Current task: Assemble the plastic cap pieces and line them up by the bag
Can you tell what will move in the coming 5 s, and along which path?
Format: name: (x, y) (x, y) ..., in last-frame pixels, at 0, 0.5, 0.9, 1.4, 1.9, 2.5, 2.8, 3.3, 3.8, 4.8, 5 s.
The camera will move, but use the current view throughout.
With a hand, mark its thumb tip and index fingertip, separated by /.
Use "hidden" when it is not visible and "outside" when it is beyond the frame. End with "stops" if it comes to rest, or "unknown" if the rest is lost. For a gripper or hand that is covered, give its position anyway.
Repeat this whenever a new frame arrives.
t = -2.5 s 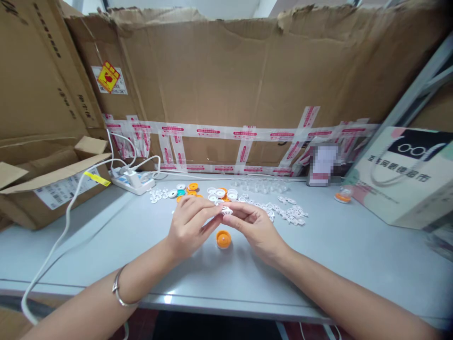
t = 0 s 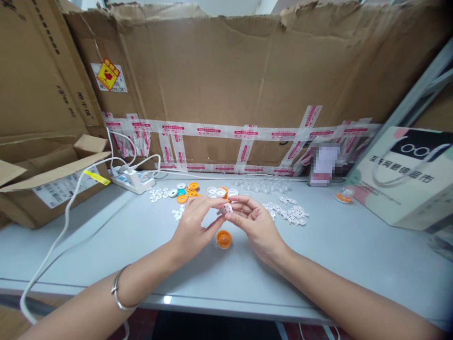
orange round cap base: (224, 239) (224, 239) (225, 239) (227, 217) (230, 220) (230, 226) (229, 221) (224, 213) (226, 214) (221, 208) (219, 206)
small white printed figure: (227, 209) (236, 201) (232, 207) (233, 206) (231, 211) (228, 219) (229, 213) (222, 205) (226, 207) (222, 201) (221, 198)
left hand: (224, 215)/(227, 206) (227, 238)/(225, 212) (229, 251)/(225, 237) (230, 228)/(234, 212) (233, 232)/(237, 215) (232, 234)/(237, 222) (230, 227)/(234, 219) (226, 217)/(230, 210) (227, 219)/(232, 204) (228, 214)/(229, 210) (225, 211)/(223, 196)
right hand: (228, 214)/(231, 200) (241, 199)/(243, 193) (233, 210)/(234, 203) (235, 209)/(234, 202) (234, 214)/(230, 208) (231, 221)/(226, 218) (231, 217)/(227, 209) (233, 207)/(223, 215) (231, 210)/(226, 211) (285, 189)/(289, 179) (288, 181)/(293, 175)

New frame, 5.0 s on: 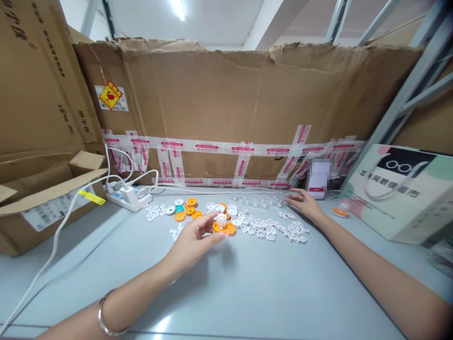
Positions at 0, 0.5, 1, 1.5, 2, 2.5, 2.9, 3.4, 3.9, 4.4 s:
orange round cap base: (220, 229) (234, 209) (232, 215) (226, 217) (225, 222) (225, 224) (225, 225) (222, 215) (224, 219) (225, 226)
small white printed figure: (222, 219) (235, 196) (233, 202) (229, 205) (230, 212) (231, 213) (233, 217) (221, 205) (221, 209) (220, 217)
clear plastic dome: (287, 198) (256, 172) (234, 201) (229, 204) (230, 212) (232, 213) (234, 217) (221, 204) (220, 208) (220, 216)
left hand: (226, 233)/(223, 216) (237, 216)/(229, 208) (235, 220)/(228, 209) (230, 221)/(225, 213) (231, 226)/(225, 219) (234, 227)/(226, 221) (235, 229)/(225, 221) (228, 219)/(231, 211) (220, 209)/(221, 196) (219, 217)/(225, 207)
right hand: (286, 197)/(290, 190) (262, 176)/(258, 160) (237, 207)/(232, 191) (233, 211)/(225, 197) (228, 217)/(234, 211) (229, 216)/(239, 213) (227, 222)/(238, 208) (230, 216)/(225, 212) (231, 216)/(225, 212) (230, 217)/(222, 218)

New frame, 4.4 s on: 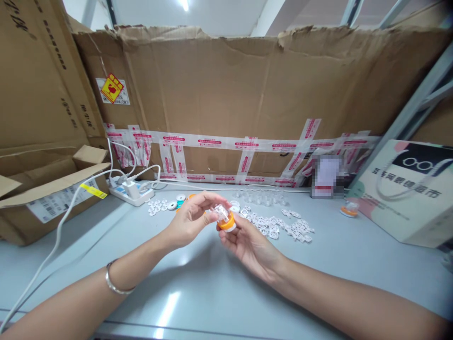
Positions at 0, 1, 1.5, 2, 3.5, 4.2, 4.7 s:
orange round cap base: (226, 223) (227, 214) (230, 219) (225, 216) (325, 205) (316, 200) hidden
clear plastic dome: (221, 212) (223, 203) (223, 206) (223, 205) (329, 200) (322, 195) (326, 197)
left hand: (220, 213)/(226, 203) (229, 219)/(230, 211) (231, 221)/(234, 217) (229, 222)/(228, 211) (171, 180)/(170, 179) (166, 193)/(165, 194) (156, 202)/(156, 203)
right hand: (232, 214)/(224, 215) (233, 214)/(226, 208) (236, 215)/(226, 215) (233, 212)/(225, 209) (324, 199)/(324, 201) (321, 197)/(325, 190) (321, 200)/(324, 194)

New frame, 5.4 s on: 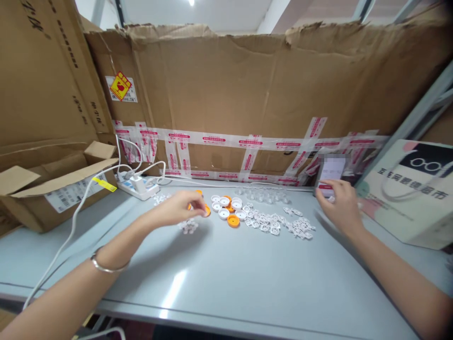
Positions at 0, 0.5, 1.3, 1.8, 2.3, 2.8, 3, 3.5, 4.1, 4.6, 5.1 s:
white round cap base: (177, 199) (177, 199) (196, 196) (227, 236) (227, 240) (227, 243) (227, 243) (225, 245) (225, 252) stops
small white disc: (205, 213) (227, 243) (227, 243) hidden hidden hidden hidden hidden hidden hidden hidden
left hand: (201, 211)/(200, 213) (219, 226)/(220, 225) (197, 205)/(198, 197) (232, 254)/(231, 236) (232, 258)/(231, 240) (203, 207)/(204, 202) (172, 206)/(172, 204) (156, 220)/(159, 219) (157, 224)/(157, 225) (159, 226)/(159, 226) (160, 220)/(160, 221)
right hand: (319, 190)/(319, 181) (315, 193)/(311, 186) (302, 193)/(299, 185) (243, 249)/(233, 243) (240, 250)/(231, 247) (228, 253)/(226, 233) (224, 258)/(222, 233) (227, 255)/(225, 235) (228, 263)/(225, 241) stops

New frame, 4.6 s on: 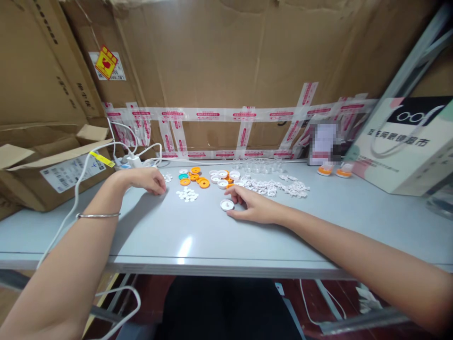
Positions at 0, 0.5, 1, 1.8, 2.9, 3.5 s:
tiny white peg: hidden (165, 191) (227, 200) (224, 204) (229, 205) (228, 202)
left hand: (162, 193)/(161, 195) (162, 187)/(162, 190) (227, 195)/(227, 198) (225, 203)/(227, 201) (220, 199)/(225, 200) (220, 198)/(227, 199)
right hand: (230, 213)/(225, 197) (231, 213)/(225, 197) (231, 210)/(229, 202) (231, 211)/(229, 199) (228, 199)/(225, 198) (228, 199)/(223, 196)

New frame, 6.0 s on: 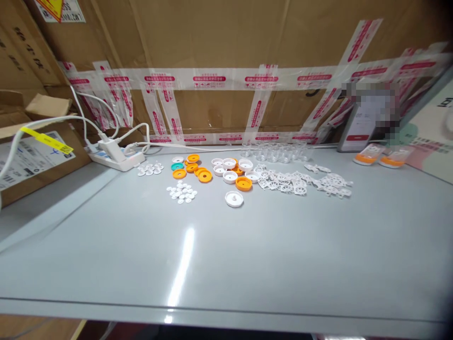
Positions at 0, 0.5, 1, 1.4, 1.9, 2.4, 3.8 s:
small white plastic piece: hidden hidden hidden (183, 196) (232, 190) (232, 194) hidden

